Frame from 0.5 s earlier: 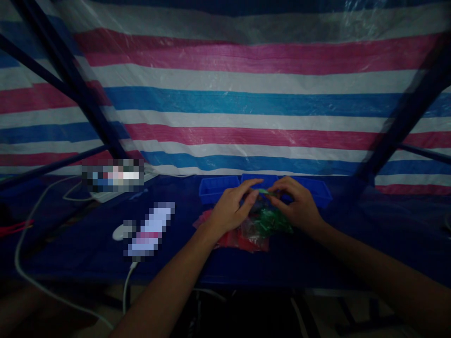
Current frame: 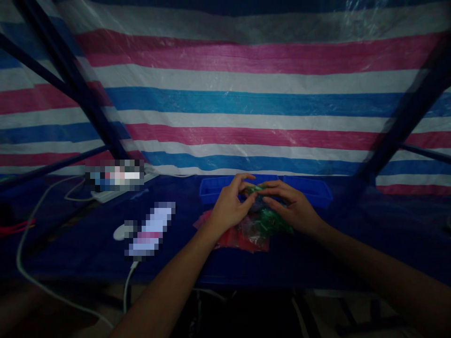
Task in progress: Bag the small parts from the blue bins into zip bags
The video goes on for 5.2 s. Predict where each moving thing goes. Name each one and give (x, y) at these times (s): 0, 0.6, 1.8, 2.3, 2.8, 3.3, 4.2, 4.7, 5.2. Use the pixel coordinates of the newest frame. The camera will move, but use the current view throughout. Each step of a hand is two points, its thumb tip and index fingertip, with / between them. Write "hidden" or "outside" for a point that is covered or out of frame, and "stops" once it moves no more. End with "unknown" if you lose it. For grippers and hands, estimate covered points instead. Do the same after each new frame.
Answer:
pink zip bag: hidden hidden (246, 228) (247, 222) (263, 204) (258, 201) (255, 199) (261, 191) (262, 191)
left hand: (257, 194)/(257, 180) (259, 195)/(260, 182) (235, 183)/(237, 175) (238, 183)/(241, 177) (257, 198)/(258, 183) (250, 189)/(248, 182) (252, 186)/(248, 180) (257, 195)/(255, 185) (256, 191)/(256, 189)
right hand: (266, 200)/(259, 193) (270, 197)/(259, 192) (259, 260)/(263, 247) (262, 235)/(261, 239) (273, 190)/(274, 196) (273, 187)/(273, 196) (266, 204)/(261, 195) (273, 190)/(272, 190) (271, 193)/(268, 194)

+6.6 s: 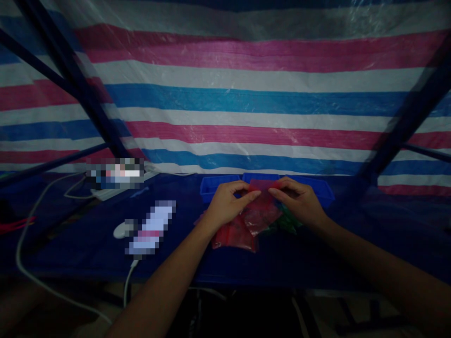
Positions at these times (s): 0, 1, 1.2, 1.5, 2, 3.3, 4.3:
pink zip bag: (264, 190) (265, 187) (264, 191) (264, 189) (262, 188) (299, 178) hidden
left hand: (260, 193)/(259, 196) (259, 191)/(260, 192) (262, 195)/(261, 195) (262, 193)/(261, 186) (261, 198)/(263, 194) (250, 190)/(251, 177) (252, 196)/(255, 194)
right hand: (271, 193)/(272, 194) (273, 191)/(277, 175) (269, 197)/(269, 192) (270, 194)/(271, 191) (272, 194)/(268, 189) (303, 170)/(306, 171) (275, 209)/(269, 193)

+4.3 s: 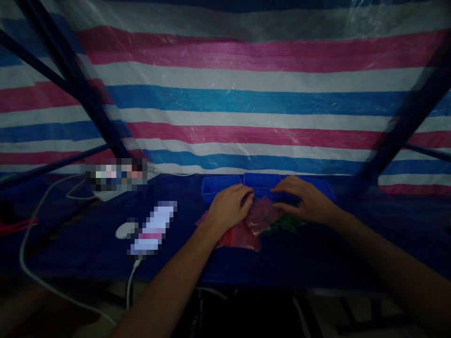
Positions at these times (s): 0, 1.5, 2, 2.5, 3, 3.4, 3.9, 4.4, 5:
pink zip bag: (263, 216) (258, 198) (263, 198) (270, 189) (261, 195) (261, 198) (266, 192) (264, 203) (307, 174)
left hand: (253, 196)/(256, 194) (258, 192)/(258, 179) (260, 192)/(257, 189) (260, 192)/(260, 188) (257, 191)/(260, 191) (260, 195)/(265, 192) (264, 202)/(268, 190) (263, 197)/(268, 193) (254, 189)/(256, 181)
right hand: (276, 209)/(269, 193) (267, 198)/(265, 192) (271, 193)/(270, 189) (276, 185)/(276, 185) (273, 192)/(277, 173) (268, 200)/(268, 183) (274, 192)/(272, 190) (274, 198)/(272, 185) (312, 166)/(314, 164)

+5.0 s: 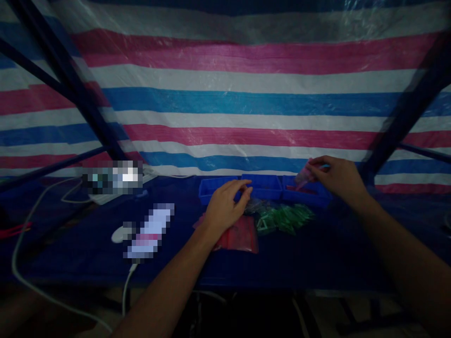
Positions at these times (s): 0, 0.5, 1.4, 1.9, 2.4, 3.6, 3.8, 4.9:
pink zip bag: (304, 176) (300, 188) stops
pink zip bag: (237, 234) (237, 234) (237, 234) (237, 234) (237, 234) (262, 201) (261, 203) (261, 193)
left hand: (251, 191)/(253, 183) (252, 193)/(254, 188) (251, 194)/(254, 191) (248, 193)/(251, 190) (249, 191)/(252, 189) (255, 195)/(261, 195) (259, 198)/(262, 197) (254, 193)/(251, 181)
right hand: (309, 167)/(311, 165) (308, 183)/(314, 188) (307, 185)/(318, 192) (283, 195)/(280, 192) (252, 251)/(244, 251) (263, 208)/(262, 188) (267, 198)/(266, 195) (273, 190)/(275, 187)

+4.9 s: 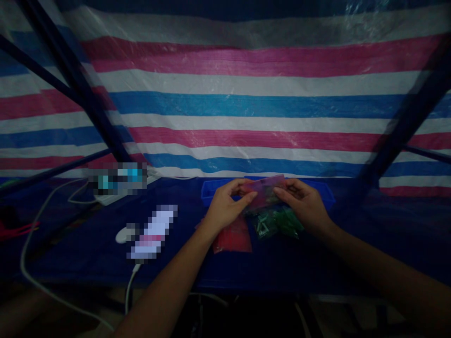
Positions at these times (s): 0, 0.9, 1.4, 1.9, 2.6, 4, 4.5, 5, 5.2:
pink zip bag: (264, 194) (262, 202) (263, 216) (266, 201) (307, 170) hidden hidden hidden hidden
left hand: (256, 195)/(254, 183) (261, 198)/(259, 180) (265, 205)/(265, 183) (263, 206)/(262, 197) (256, 193)/(256, 192) (255, 194)/(255, 195) (255, 194)/(255, 195) stops
right hand: (276, 192)/(278, 189) (274, 195)/(273, 195) (273, 211)/(268, 216) (274, 201)/(274, 185) (313, 167)/(311, 165) (302, 183)/(295, 184) (297, 186)/(290, 189) (298, 190)/(289, 192) (295, 187)/(286, 186)

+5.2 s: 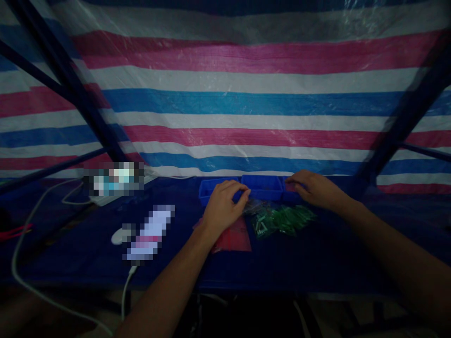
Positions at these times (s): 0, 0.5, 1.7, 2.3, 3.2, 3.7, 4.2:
left hand: (249, 193)/(251, 193) (253, 198)/(255, 198) (265, 215)/(272, 188) (259, 203)/(262, 193) (265, 214)/(273, 191) (261, 202)/(266, 197) (263, 204)/(262, 186)
right hand: (294, 185)/(285, 184) (261, 231)/(254, 230) (268, 200)/(269, 189) (266, 202)/(264, 199) (271, 195)/(272, 202) (273, 190)/(267, 187) (267, 201)/(266, 196)

